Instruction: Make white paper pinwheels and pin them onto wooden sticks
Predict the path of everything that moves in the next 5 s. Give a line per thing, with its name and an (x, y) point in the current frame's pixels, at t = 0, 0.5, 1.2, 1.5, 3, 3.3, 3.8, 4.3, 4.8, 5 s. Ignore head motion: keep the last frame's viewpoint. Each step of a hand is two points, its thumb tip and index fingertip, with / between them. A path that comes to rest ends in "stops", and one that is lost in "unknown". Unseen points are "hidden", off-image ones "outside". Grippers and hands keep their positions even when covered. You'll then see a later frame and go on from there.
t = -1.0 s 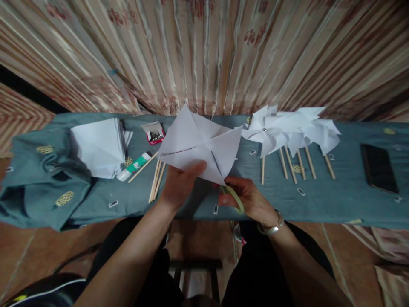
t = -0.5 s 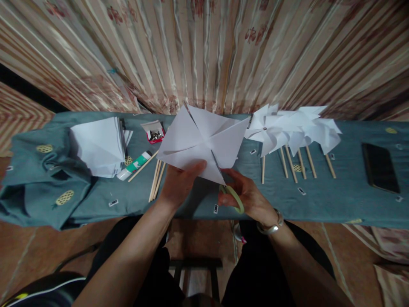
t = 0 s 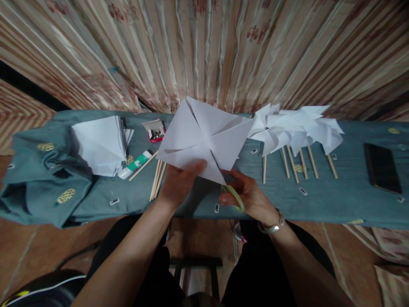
white paper square with diagonal cuts: (206, 141) (208, 143) (208, 144) (207, 144) (204, 171) stops
green-handled scissors: (229, 189) (230, 189) (230, 189) (230, 189) (252, 170) stops
green and white glue stick: (139, 162) (139, 162) (139, 162) (139, 162) (139, 162) (139, 162) (139, 162) (138, 164) (212, 197) (213, 195)
white glue stick cap: (125, 173) (125, 173) (125, 173) (125, 173) (125, 173) (125, 173) (141, 183) (163, 195) (190, 210) (192, 207)
left hand: (208, 162)/(199, 154) (209, 163)/(202, 155) (210, 164)/(203, 156) (209, 164)/(202, 156) (210, 191)/(202, 171) (201, 198)/(195, 181) (150, 180)/(151, 170) (131, 172)/(131, 165) (203, 215)/(205, 200) (204, 212)/(205, 198)
right hand: (215, 203)/(213, 177) (215, 202)/(213, 173) (215, 203)/(214, 178) (216, 203)/(216, 186) (254, 178)/(259, 171) (254, 178)/(259, 171) (253, 177)/(256, 172) (251, 177)/(255, 173) (206, 213)/(201, 194) (206, 204)/(203, 196)

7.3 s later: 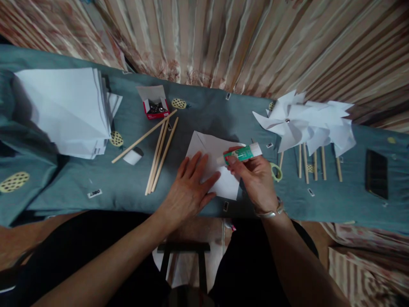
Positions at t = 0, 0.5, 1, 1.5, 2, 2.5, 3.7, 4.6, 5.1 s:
green and white glue stick: (241, 154) (231, 156) (230, 156) (225, 159) (223, 163) (227, 165) (233, 160) (242, 151) (241, 153)
left hand: (214, 194)/(218, 175) (214, 195)/(219, 176) (213, 194)/(219, 175) (213, 194)/(217, 176) (214, 193)/(218, 175) (213, 194)/(218, 177) (213, 195)/(220, 177) (213, 195)/(220, 178) (141, 159)/(136, 143)
right hand: (227, 158)/(229, 153) (217, 162)/(220, 155) (216, 161)/(219, 155) (213, 165)/(215, 158) (212, 170)/(213, 161) (214, 171)/(216, 163) (220, 166)/(221, 159) (236, 150)/(231, 149) (247, 143)/(232, 149)

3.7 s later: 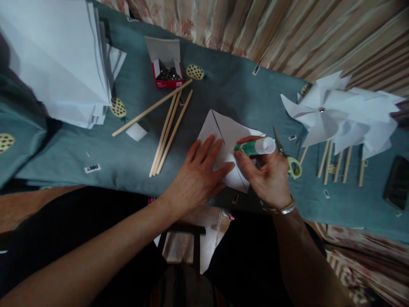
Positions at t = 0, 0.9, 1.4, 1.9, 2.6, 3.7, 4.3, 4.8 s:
green and white glue stick: (254, 148) (274, 136) (267, 140) (251, 150) (244, 153) (157, 127) (142, 135) (142, 135)
white glue stick cap: (136, 131) (136, 131) (135, 132) (185, 154) (203, 161) (127, 141) (118, 153) (118, 153)
left hand: (221, 184)/(233, 166) (222, 184)/(233, 166) (146, 133)/(140, 114) (192, 163)/(193, 143) (207, 172)/(208, 153) (146, 146)/(140, 134) (186, 179)/(187, 161) (226, 183)/(227, 181)
right hand: (236, 153)/(239, 145) (266, 134)/(256, 133) (278, 128)/(257, 134) (263, 144)/(250, 142) (250, 154)/(237, 147) (255, 163)/(245, 149) (261, 177)/(247, 166) (259, 181)/(243, 170)

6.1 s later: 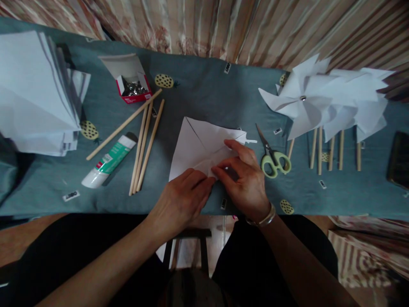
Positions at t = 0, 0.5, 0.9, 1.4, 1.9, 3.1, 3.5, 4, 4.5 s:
white paper square with diagonal cuts: (207, 154) (207, 154) (207, 154) (206, 153) (205, 153) (204, 153) (205, 153) (203, 152) (197, 154)
left hand: (211, 188)/(216, 183) (210, 186)/(216, 180) (211, 186)/(218, 178) (208, 184)/(215, 178) (208, 182)/(212, 180) (208, 183)/(211, 181) (209, 187)/(212, 181) (179, 168)/(189, 165) (180, 166)/(194, 163)
right hand: (216, 168)/(216, 171) (214, 166)/(216, 169) (214, 165)/(215, 168) (215, 165)/(214, 167) (216, 166)/(211, 164) (212, 167)/(202, 160) (233, 143)/(225, 122) (238, 162)/(232, 153) (217, 175)/(201, 162)

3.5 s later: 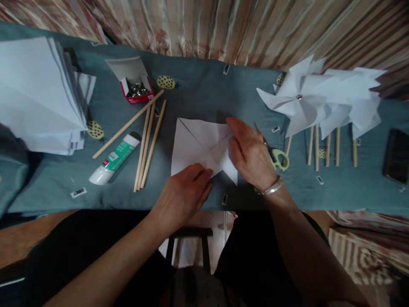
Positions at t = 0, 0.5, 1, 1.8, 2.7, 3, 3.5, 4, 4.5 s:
left hand: (210, 182)/(212, 177) (181, 165)/(190, 162) (182, 163)/(195, 160) (209, 186)/(209, 181) (197, 185)/(198, 182) (195, 181)/(197, 178) (197, 184)/(200, 178) (197, 185)/(208, 174) (199, 185)/(208, 176)
right hand: (233, 141)/(225, 121) (237, 158)/(231, 150) (218, 171)/(202, 159) (222, 162)/(206, 149) (237, 180)/(221, 166) (229, 185)/(221, 170) (217, 169)/(215, 168) (213, 162)/(212, 166) (214, 162)/(213, 162)

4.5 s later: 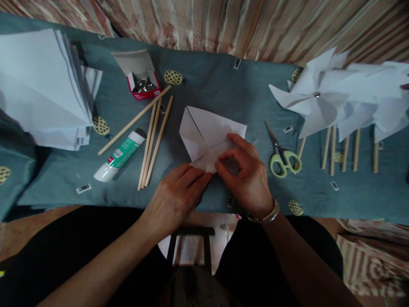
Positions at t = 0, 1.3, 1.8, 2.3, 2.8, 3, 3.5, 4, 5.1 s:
white paper square with diagonal cuts: (210, 147) (210, 146) (211, 146) (209, 146) (213, 147) (213, 148) (211, 156) (210, 156) (204, 156)
left hand: (204, 186)/(214, 176) (205, 186)/(214, 179) (206, 184)/(213, 179) (204, 185)/(212, 177) (190, 172)/(200, 165) (184, 161)/(194, 157) (214, 196)/(210, 182) (207, 188)/(209, 183) (196, 187)/(199, 184)
right hand: (221, 162)/(220, 162) (218, 167)/(203, 153) (214, 168)/(206, 154) (229, 164)/(213, 146) (245, 137)/(243, 117) (248, 147)/(245, 135) (236, 168)/(238, 151) (252, 184)/(241, 167) (222, 189)/(218, 173)

